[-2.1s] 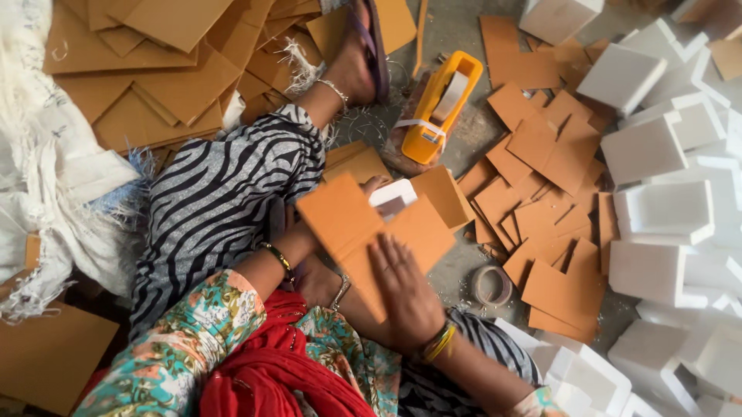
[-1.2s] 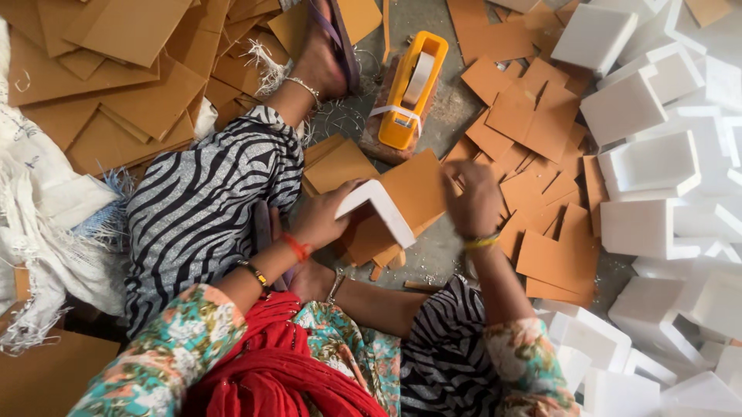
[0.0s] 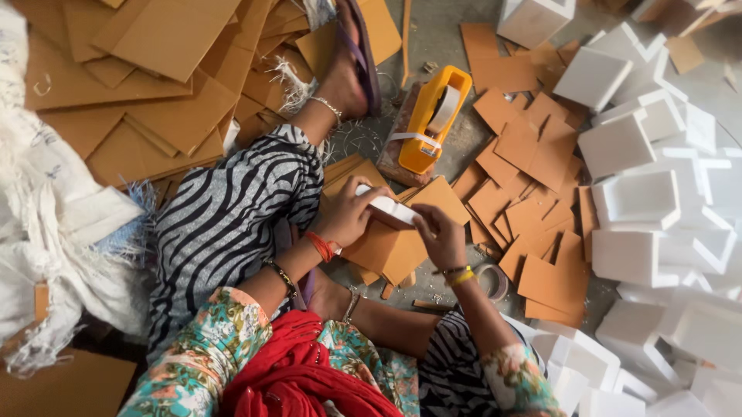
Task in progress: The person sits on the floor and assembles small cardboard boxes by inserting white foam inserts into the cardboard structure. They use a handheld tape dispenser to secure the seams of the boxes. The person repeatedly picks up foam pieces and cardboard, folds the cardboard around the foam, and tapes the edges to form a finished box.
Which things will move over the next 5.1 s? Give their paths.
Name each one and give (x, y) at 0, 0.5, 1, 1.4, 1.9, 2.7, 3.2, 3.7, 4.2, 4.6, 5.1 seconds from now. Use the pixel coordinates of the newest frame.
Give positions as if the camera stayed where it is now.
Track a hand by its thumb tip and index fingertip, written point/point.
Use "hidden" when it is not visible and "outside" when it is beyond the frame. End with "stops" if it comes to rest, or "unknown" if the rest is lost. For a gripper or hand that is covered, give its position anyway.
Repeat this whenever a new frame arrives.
orange notched cardboard liner: (376, 241) (371, 229) (372, 231) (370, 230) (375, 246) (376, 231) (370, 229) (372, 239) (381, 235) (389, 206) (385, 219)
white foam corner piece: (388, 207) (389, 195) (392, 194) (388, 191) (394, 234) (396, 196) (394, 195) (396, 204) (402, 211) (395, 181) (388, 188)
tan folded cardboard cover: (405, 199) hidden hidden hidden (394, 211) hidden hidden hidden hidden (390, 161) (405, 173)
left hand: (366, 211)/(386, 191) (367, 196)/(385, 175) (367, 190)/(386, 173) (365, 192)/(386, 177) (376, 225)/(401, 224) (391, 202)/(398, 182) (388, 202)/(396, 186) (384, 207)/(397, 189) (390, 203)/(405, 200) (368, 184)/(384, 166) (390, 172)/(388, 160)
right hand: (417, 220)/(418, 207) (452, 141)/(444, 157) (392, 214)/(421, 209) (413, 162)/(405, 165) (419, 215)/(413, 207) (409, 205)/(413, 191) (441, 173)/(437, 189) (385, 215)/(406, 195) (410, 211)/(404, 204) (423, 191)/(419, 183) (416, 202)/(426, 178)

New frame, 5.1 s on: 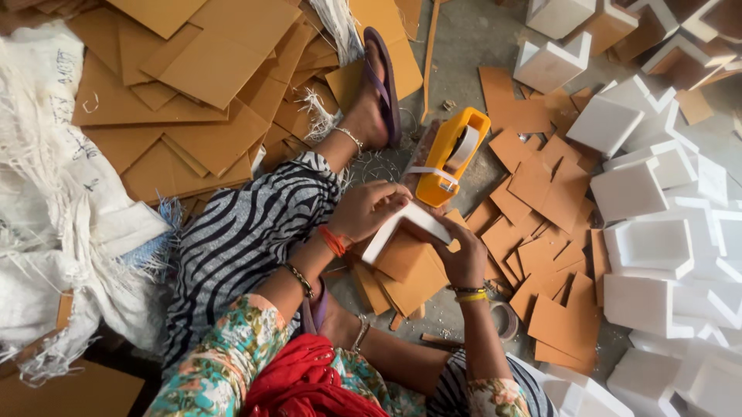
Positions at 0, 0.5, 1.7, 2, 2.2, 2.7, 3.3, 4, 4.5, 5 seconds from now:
orange notched cardboard liner: (400, 253) (391, 254) (391, 264) (389, 284) (418, 283) hidden hidden hidden hidden hidden
white foam corner piece: (405, 222) (408, 224) (413, 235) (413, 275) (444, 258) (379, 220) (396, 231) (394, 235) (406, 249) (454, 379)
tan folded cardboard cover: (422, 208) hidden hidden (410, 248) (441, 229) (402, 255) (407, 261) (411, 269) (409, 289) (458, 380)
left hand: (410, 209)/(407, 196) (409, 225)/(416, 211) (405, 230)/(418, 223) (403, 270)/(423, 269) (403, 248)/(411, 226) (397, 230)/(395, 195) (408, 228)/(405, 213) (412, 250)/(401, 218) (409, 293)/(417, 246) (387, 330)/(424, 281)
right hand: (430, 236)/(441, 214) (458, 166)/(454, 171) (427, 219)/(426, 212) (431, 252)/(430, 234) (458, 239)/(453, 221) (444, 228)/(448, 211) (433, 232)/(428, 232) (425, 195)/(428, 204) (445, 247)/(435, 239) (476, 275)/(463, 263)

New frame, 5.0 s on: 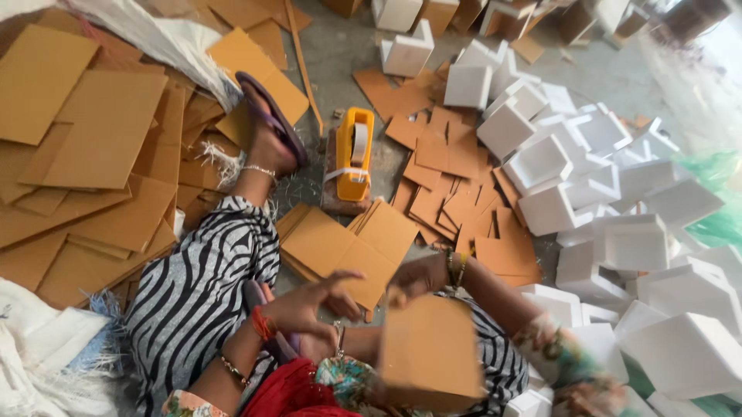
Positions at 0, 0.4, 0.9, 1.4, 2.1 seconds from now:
white foam corner piece: hidden hidden (517, 307) (515, 283) (349, 266)
tan creased cardboard sheet: (348, 249) (348, 249) (348, 249) (348, 249) (310, 248)
left hand: (343, 333)/(360, 275) (331, 273)/(335, 259) (313, 292)/(319, 276) (307, 269)/(302, 264) (299, 258)/(290, 228)
right hand: (410, 251)/(397, 246) (673, 87)/(659, 81) (590, 268)/(597, 248) (539, 262)/(535, 256) (356, 243)/(342, 228)

